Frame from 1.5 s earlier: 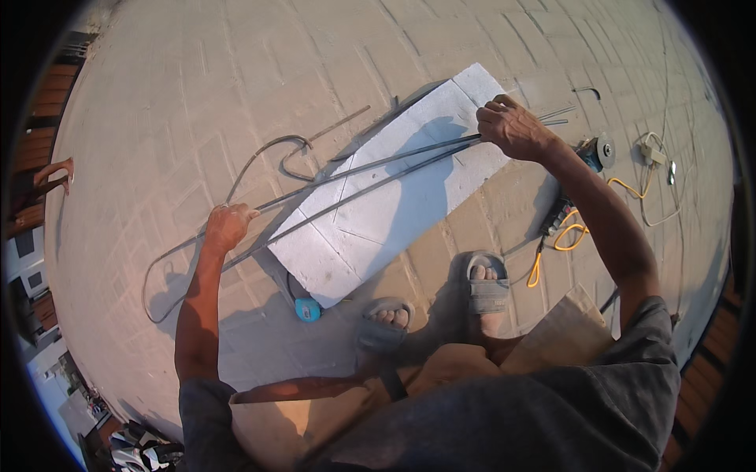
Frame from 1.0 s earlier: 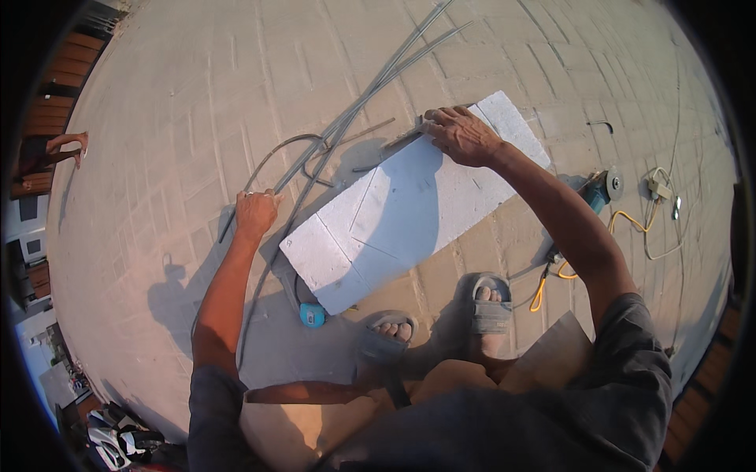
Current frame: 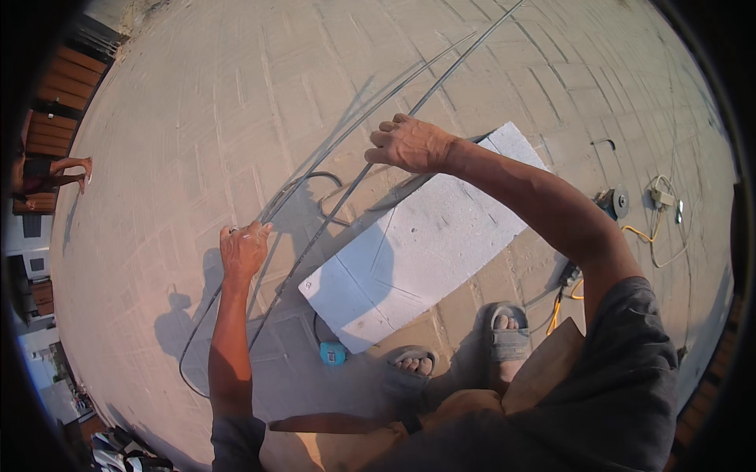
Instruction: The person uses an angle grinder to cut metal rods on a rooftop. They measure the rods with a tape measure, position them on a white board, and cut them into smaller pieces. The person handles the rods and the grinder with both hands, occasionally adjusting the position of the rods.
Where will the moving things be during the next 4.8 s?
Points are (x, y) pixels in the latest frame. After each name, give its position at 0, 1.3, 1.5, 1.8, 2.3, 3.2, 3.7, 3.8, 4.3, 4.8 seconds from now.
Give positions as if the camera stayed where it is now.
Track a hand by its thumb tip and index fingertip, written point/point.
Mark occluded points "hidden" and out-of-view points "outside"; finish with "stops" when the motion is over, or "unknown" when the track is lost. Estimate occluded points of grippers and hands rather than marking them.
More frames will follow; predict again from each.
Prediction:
long bent metal rod: (313, 168) (408, 226) (394, 234) (394, 232) (414, 216) (416, 206) (416, 206) (416, 206) (416, 206) (464, 163)
short rusty metal rod: hidden hidden hidden hidden hidden (434, 168) (440, 173) (440, 173) (522, 116) (544, 131)
left hand: (267, 225)/(255, 234) (315, 218)/(299, 225) (311, 220)/(299, 217) (393, 184)/(378, 185) (403, 179)/(397, 176) (405, 190)/(393, 198) (434, 193)/(419, 193) (448, 195)/(432, 190) (489, 151)/(474, 142) (500, 149)/(493, 144)
right hand: (383, 158)/(376, 156) (464, 222)/(452, 201) (465, 222)/(453, 201) (465, 219)/(453, 196) (459, 212)/(448, 198) (473, 172)/(464, 152) (467, 163)/(466, 160) (468, 164)/(465, 160) (550, 117)/(547, 113) (556, 129)/(553, 127)

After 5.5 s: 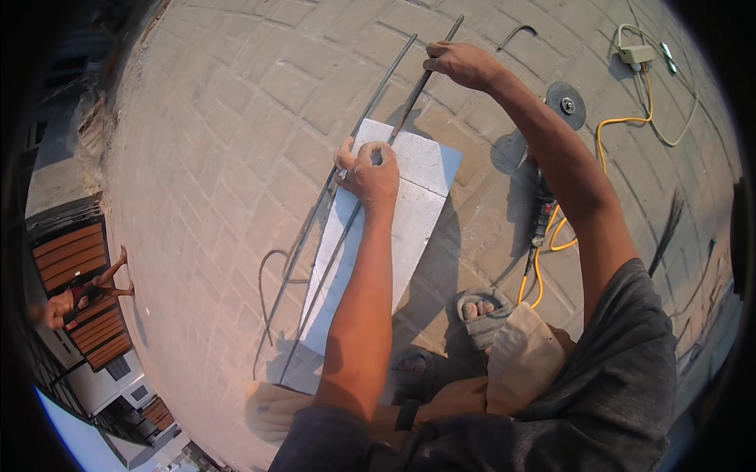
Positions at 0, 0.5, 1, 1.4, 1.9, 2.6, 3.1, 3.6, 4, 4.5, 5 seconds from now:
short rusty metal rod: (413, 97) (416, 92) (423, 82) (458, 117) (483, 93) (488, 90) stops
teal angle grinder: (548, 177) (548, 177) (548, 177) (548, 177) (548, 177) (556, 145) (480, 119) (467, 141) (439, 147) (405, 181) (407, 180)
left hand: (385, 147)/(379, 148) (391, 145)/(381, 147) (390, 141)/(375, 141) (393, 139)/(383, 144) (394, 141)/(384, 142) (395, 139)/(385, 141) (493, 204)/(458, 187) (497, 209)/(464, 201) (486, 215)/(456, 215) (350, 225)/(340, 225) (351, 225)/(344, 227)
right hand: (436, 67)/(439, 67) (435, 71)/(437, 71) (447, 63)/(445, 60) (470, 94)/(475, 97) (496, 93)/(497, 84) (538, 163)/(546, 158) (465, 134)/(467, 122) (459, 170)/(465, 146) (442, 178)/(437, 156) (423, 206)/(415, 191) (426, 205)/(421, 192)

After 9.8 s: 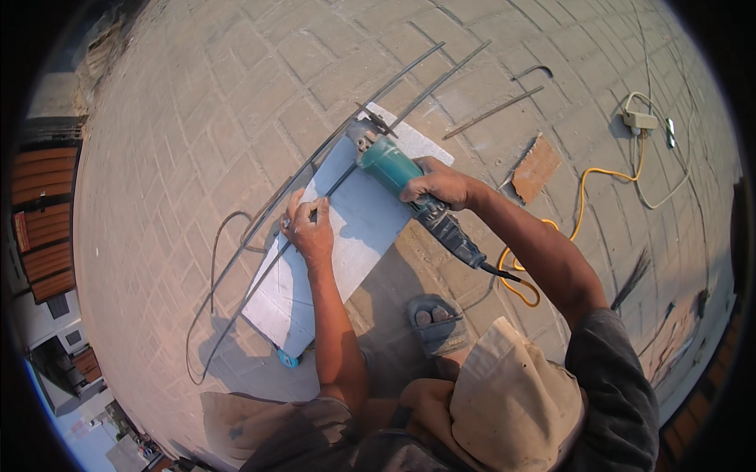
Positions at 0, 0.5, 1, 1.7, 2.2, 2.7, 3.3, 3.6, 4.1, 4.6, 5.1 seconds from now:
long bent metal rod: (328, 194) (329, 194) (303, 227) (303, 227) (303, 227) (303, 227) (306, 215) (308, 213) (267, 180) (253, 246) (265, 261)
teal angle grinder: (393, 169) (394, 170) (420, 140) (508, 146) (535, 170) (540, 179) (527, 197) stops
left hand: (326, 201)/(318, 205) (328, 201)/(318, 204) (384, 204)/(359, 189) (489, 215)/(467, 189) (383, 187)/(367, 162) (244, 281)/(229, 272) (254, 302)/(245, 300) (238, 305)/(233, 305) (192, 285)/(190, 284) (202, 303)/(199, 300) (219, 309)/(216, 309)
right hand: (405, 196)/(399, 189) (406, 197)/(401, 188) (416, 164)/(418, 146) (485, 156)/(495, 152) (518, 178)/(539, 184) (520, 181)/(544, 191) (472, 105)/(471, 80) (447, 82)/(460, 73) (477, 28)/(496, 21) (429, 99)/(450, 86) (421, 128)/(451, 116)

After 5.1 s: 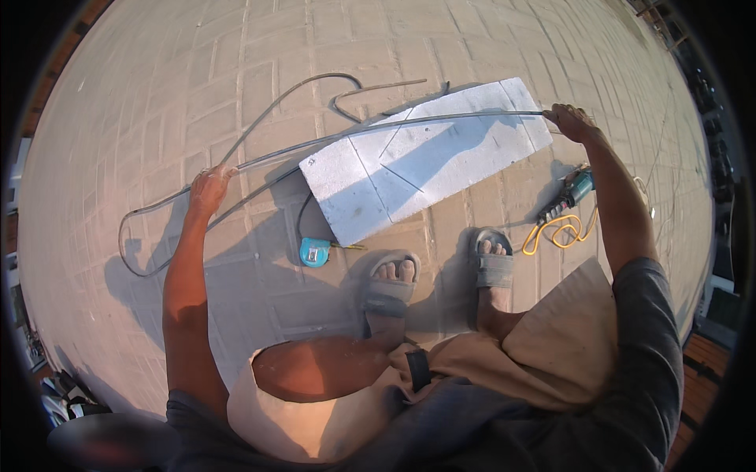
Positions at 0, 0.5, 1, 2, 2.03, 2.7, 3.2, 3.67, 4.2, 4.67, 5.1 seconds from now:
long bent metal rod: (343, 135) (367, 133) (353, 147) (333, 142) (323, 135) (379, 23) (376, 113) (412, 134) (427, 113) (395, 139) (405, 148)
short gray metal rod piece: hidden hidden hidden (520, 125) (523, 113) (499, 1) (567, 22) (544, 90) (515, 94) (490, 82) (513, 107)
left hand: (230, 170)/(219, 172) (219, 175)/(212, 175) (221, 191)/(210, 191) (211, 213)/(197, 220) (202, 212)/(189, 219) (313, 66)/(286, 89) (378, 102)/(355, 111) (367, 165)/(360, 160) (393, 154)/(385, 125) (343, 202)/(315, 162) (265, 243)/(255, 246)
right hand: (541, 111)/(554, 116) (541, 128)/(552, 127) (548, 143)/(558, 141) (536, 155)/(533, 155) (540, 139)/(536, 142) outside (557, 17)/(553, 21) (550, 91)/(548, 88) (526, 97)/(520, 91) (495, 76)/(499, 77) (518, 99)/(520, 100)

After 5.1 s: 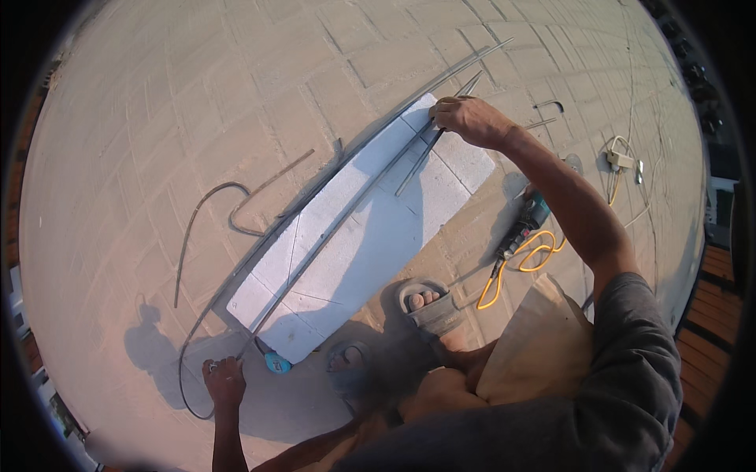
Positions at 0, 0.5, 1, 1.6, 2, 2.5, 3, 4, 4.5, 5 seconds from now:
long bent metal rod: (319, 248) (327, 202) (358, 165) (356, 167) (350, 170) (355, 168) (357, 167) (359, 166) (357, 167) (365, 164)
short gray metal rod piece: (438, 135) (438, 135) (417, 111) (412, 113) (406, 119) (410, 116) (409, 118) (498, 109) stops
left hand: (239, 360)/(233, 365) (242, 300)/(231, 286) (360, 174)/(349, 156) (356, 169)/(352, 159) (361, 168)/(354, 160) (360, 168)/(353, 164) (362, 168)/(355, 165) (361, 168)/(353, 165) (363, 168)/(356, 164) (366, 170)/(359, 167)
right hand: (443, 120)/(445, 121) (448, 134)/(449, 130) (430, 109)/(426, 103) (430, 109)/(422, 102) (432, 110)/(420, 101) (430, 111)/(423, 104) (431, 108)/(426, 103) (498, 200)/(500, 196) (478, 216)/(479, 214) (414, 186)/(416, 181)

